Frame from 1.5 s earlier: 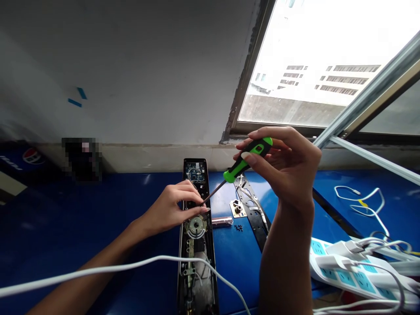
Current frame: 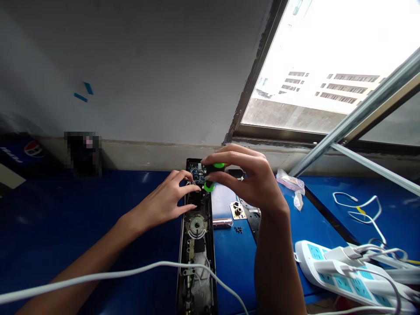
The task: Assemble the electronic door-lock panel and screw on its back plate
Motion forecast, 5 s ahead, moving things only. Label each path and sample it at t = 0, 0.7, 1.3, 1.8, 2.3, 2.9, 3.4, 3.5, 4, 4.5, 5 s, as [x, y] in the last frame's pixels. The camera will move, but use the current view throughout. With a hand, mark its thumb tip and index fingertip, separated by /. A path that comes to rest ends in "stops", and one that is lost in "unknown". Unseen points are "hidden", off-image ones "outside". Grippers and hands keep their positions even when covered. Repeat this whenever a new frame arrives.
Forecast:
green and black screwdriver: [211, 179] [211, 176] [210, 171] [213, 174] [209, 172] [212, 175] [210, 173] [209, 176] [209, 174] [208, 177] [212, 177]
right hand: [209, 174]/[198, 160] [210, 168]/[200, 156] [214, 163]/[199, 146] [210, 166]/[203, 152] [212, 163]/[198, 145] [205, 172]/[199, 155] [211, 167]/[199, 147] [212, 170]/[196, 151] [207, 172]/[197, 154] [212, 181]/[199, 166] [207, 182]/[199, 169]

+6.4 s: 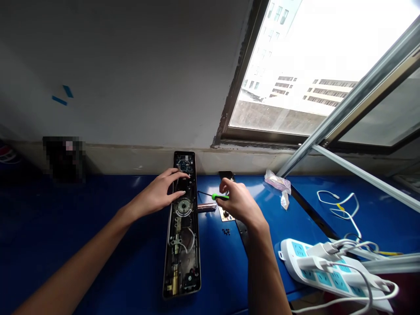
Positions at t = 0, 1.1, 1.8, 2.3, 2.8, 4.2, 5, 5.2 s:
green and black screwdriver: [217, 196] [207, 222] [207, 222] [207, 222] [207, 222] [205, 219] [252, 182] [256, 193]
left hand: [186, 191]/[188, 177] [213, 223]/[214, 223] [214, 230]/[213, 233] [198, 206]/[201, 203] [173, 201]/[180, 199] [189, 199]/[196, 199] [222, 230]/[224, 230] [227, 242]/[225, 235]
right hand: [219, 198]/[219, 194] [224, 196]/[227, 197] [227, 214]/[228, 209] [221, 208]/[225, 203] [192, 201]/[195, 197] [201, 216]/[211, 216] [248, 179]/[260, 172] [255, 180]/[264, 173]

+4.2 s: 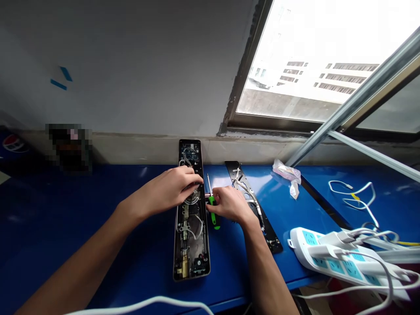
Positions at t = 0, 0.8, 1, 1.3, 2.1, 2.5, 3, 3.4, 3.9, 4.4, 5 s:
green and black screwdriver: [213, 207] [263, 168] [267, 179] [261, 181] [260, 181] [260, 181] [250, 183] [250, 182] [249, 184] [263, 179] [205, 156]
left hand: [196, 186]/[203, 186] [230, 217]/[232, 217] [236, 228]/[233, 223] [238, 232]/[229, 222] [237, 232]/[234, 220] [237, 233]/[232, 222] [225, 220]/[222, 215] [238, 237]/[228, 220] [239, 236]/[227, 221] [224, 210]/[222, 211] [188, 209]/[185, 208]
right hand: [208, 204]/[219, 204] [259, 165]/[272, 157] [267, 165]/[277, 159] [252, 169]/[260, 161] [250, 170]/[257, 162] [249, 170]/[256, 163] [240, 173]/[247, 165] [241, 172]/[248, 164] [238, 174]/[245, 167] [264, 159]/[273, 159] [192, 141]/[208, 130]

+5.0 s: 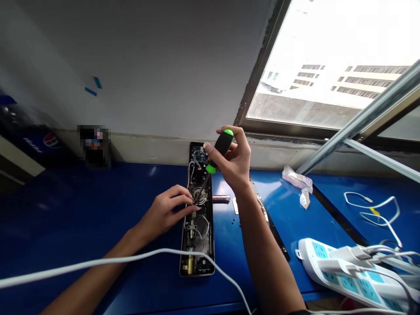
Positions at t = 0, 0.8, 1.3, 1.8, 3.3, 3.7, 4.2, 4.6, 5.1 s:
green and black screwdriver: [215, 159] [200, 170] [205, 164] [190, 182] [190, 189] [192, 194] [187, 189] [185, 191] [186, 192]
left hand: [196, 208]/[193, 207] [196, 210]/[190, 210] [194, 207]/[188, 208] [198, 221]/[193, 207] [185, 212]/[190, 206] stops
right hand: [204, 145]/[219, 135] [181, 165]/[198, 145] [183, 164]/[204, 133] [181, 191]/[176, 171] [183, 194]/[176, 178] [188, 191]/[178, 175] [193, 184]/[173, 165] [191, 186]/[170, 168] [191, 190]/[178, 169]

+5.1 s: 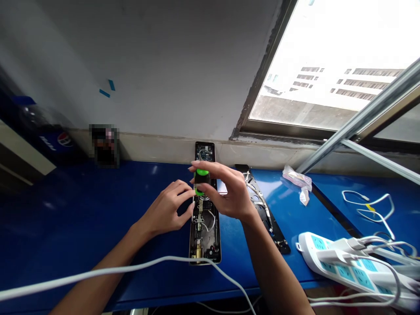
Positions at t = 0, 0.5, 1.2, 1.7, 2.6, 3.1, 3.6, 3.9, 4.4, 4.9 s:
green and black screwdriver: [201, 184] [243, 185] [248, 179] [245, 176] [227, 180] [237, 181] [235, 184] [234, 183] [232, 181] [228, 181]
left hand: [193, 203]/[200, 197] [217, 223]/[231, 212] [217, 217]/[221, 207] [216, 212]/[217, 212] [213, 209]/[213, 200] [212, 206]/[214, 200] [210, 204]/[210, 204] [212, 209]/[213, 201] [212, 208]/[213, 199] [207, 207]/[209, 196]
right hand: [204, 183]/[194, 163] [234, 175]/[233, 166] [252, 161]/[256, 151] [248, 160]/[258, 152] [214, 177]/[223, 170] [224, 173]/[237, 166] [220, 178]/[235, 169] [219, 179]/[230, 173] [216, 178]/[227, 172] [227, 178]/[225, 164]

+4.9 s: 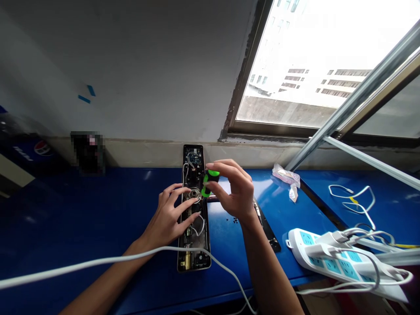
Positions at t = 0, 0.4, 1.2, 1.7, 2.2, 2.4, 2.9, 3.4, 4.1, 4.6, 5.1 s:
green and black screwdriver: [209, 185] [214, 186] [206, 182] [207, 188] [209, 193] [212, 192] [207, 193] [221, 191] [229, 188] [234, 183] [231, 183]
left hand: [196, 211]/[198, 199] [196, 213]/[198, 201] [195, 211]/[198, 199] [193, 208]/[198, 198] [191, 208]/[198, 199] [191, 208]/[198, 199] [190, 208]/[197, 198] [192, 211]/[200, 201] [196, 216]/[204, 204] [195, 215]/[199, 210] [194, 211]/[195, 210]
right hand: [209, 181]/[205, 167] [208, 183]/[207, 168] [196, 181]/[189, 168] [198, 184]/[192, 173] [217, 186]/[211, 170] [210, 188]/[212, 174] [210, 191]/[208, 175] [216, 188]/[228, 168] [223, 182]/[223, 169] [237, 172]/[252, 161] [231, 176]/[250, 162]

